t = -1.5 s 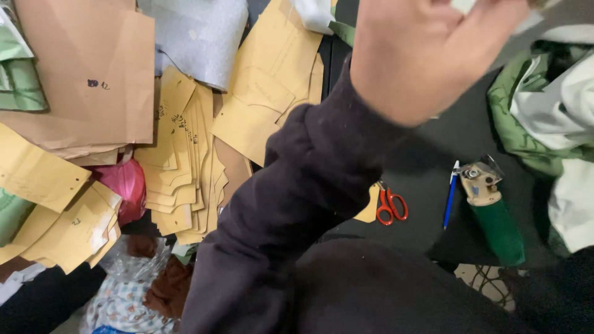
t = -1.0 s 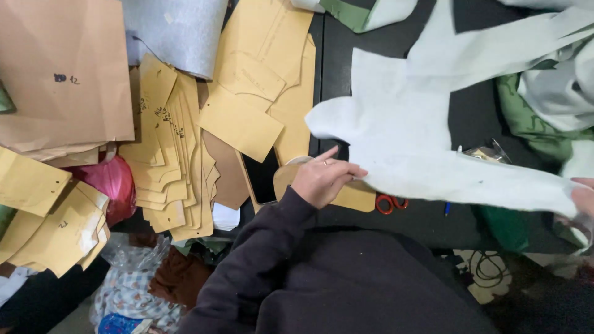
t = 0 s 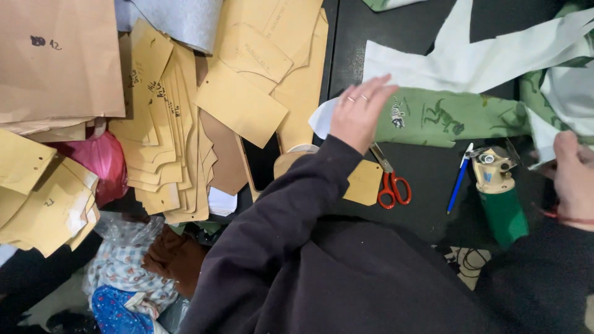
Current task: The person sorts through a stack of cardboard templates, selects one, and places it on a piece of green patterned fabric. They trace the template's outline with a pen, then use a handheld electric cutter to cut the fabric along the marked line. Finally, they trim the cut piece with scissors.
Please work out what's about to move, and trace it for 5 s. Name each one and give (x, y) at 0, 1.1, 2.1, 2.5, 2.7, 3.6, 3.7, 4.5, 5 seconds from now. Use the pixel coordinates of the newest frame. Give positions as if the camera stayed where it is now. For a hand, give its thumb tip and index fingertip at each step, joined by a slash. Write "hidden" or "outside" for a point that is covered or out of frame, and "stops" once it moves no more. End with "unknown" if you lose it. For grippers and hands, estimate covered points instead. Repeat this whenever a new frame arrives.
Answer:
cardboard template with rounded end: (363, 182) (313, 198) (397, 122) (398, 123) (396, 116) stops
blue pen with white cap: (459, 178) (375, 210) (448, 122) (442, 124) (446, 121) (375, 116) (375, 110) (482, 111) (467, 142)
left hand: (377, 111)/(390, 87) (307, 180)/(297, 159) (372, 126)/(362, 100) (377, 134)/(379, 104) (405, 154)/(416, 129) (409, 177)/(413, 144) (411, 177)/(413, 145) (415, 181)/(428, 141) (422, 134)/(425, 122)
right hand: (563, 140)/(550, 142) (385, 197)/(389, 189) (423, 129)/(438, 116) (422, 131)/(436, 119) (433, 130)/(446, 122) (374, 125)/(370, 121) (373, 120)/(370, 115) (452, 105)/(454, 102) (446, 133)/(450, 122)

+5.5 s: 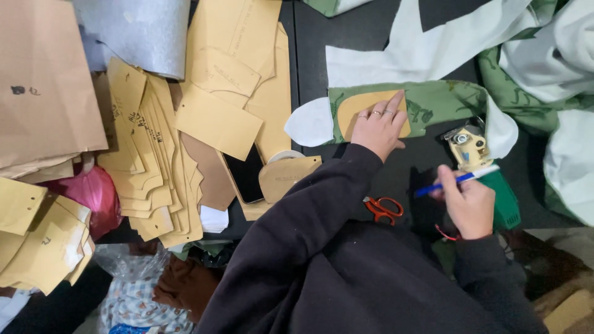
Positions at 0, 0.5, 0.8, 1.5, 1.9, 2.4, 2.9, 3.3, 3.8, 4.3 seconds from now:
cardboard template with rounded end: (369, 109) (261, 57) (173, 100) stops
blue pen with white cap: (457, 181) (420, 179) stops
green electric fabric cutter: (483, 169) (480, 151) (490, 216) (443, 188) (444, 178) (442, 162) (439, 137) (460, 115) (457, 80) (431, 73)
left hand: (402, 139)/(397, 112) (232, 69)/(236, 71) (222, 130)/(182, 124) (395, 159)/(405, 136) (396, 160)/(404, 141) (395, 161)/(403, 142) (395, 161)/(403, 143) (394, 160)/(402, 143) (388, 160)/(396, 144) (385, 159)/(392, 143)
right hand: (443, 169)/(444, 174) (468, 174)/(511, 158) (476, 207)/(499, 192) (428, 195)/(437, 177) (432, 191)/(442, 171) (431, 174)/(440, 155) (429, 151)/(437, 137) (456, 131)/(460, 106) (485, 106)/(469, 72) (465, 94)/(446, 57)

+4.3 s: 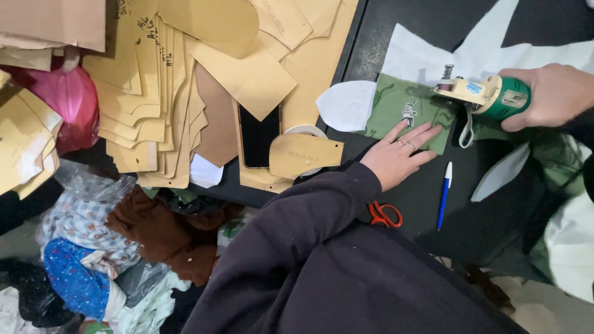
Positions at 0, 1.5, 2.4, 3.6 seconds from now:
green dinosaur-print fabric with white backing: (478, 63) (475, 94) (488, 99) (507, 87)
green electric fabric cutter: (489, 96) (450, 55) (435, 58) (542, 179)
small rounded green fabric piece: hidden (397, 118) (396, 136) (415, 144)
left hand: (417, 166)/(432, 153) (391, 168)/(400, 161) (382, 173)/(377, 172) (428, 183)/(430, 172)
right hand: (512, 129)/(507, 85) (490, 78)/(462, 38) (481, 71)/(441, 40) (502, 203)/(545, 197)

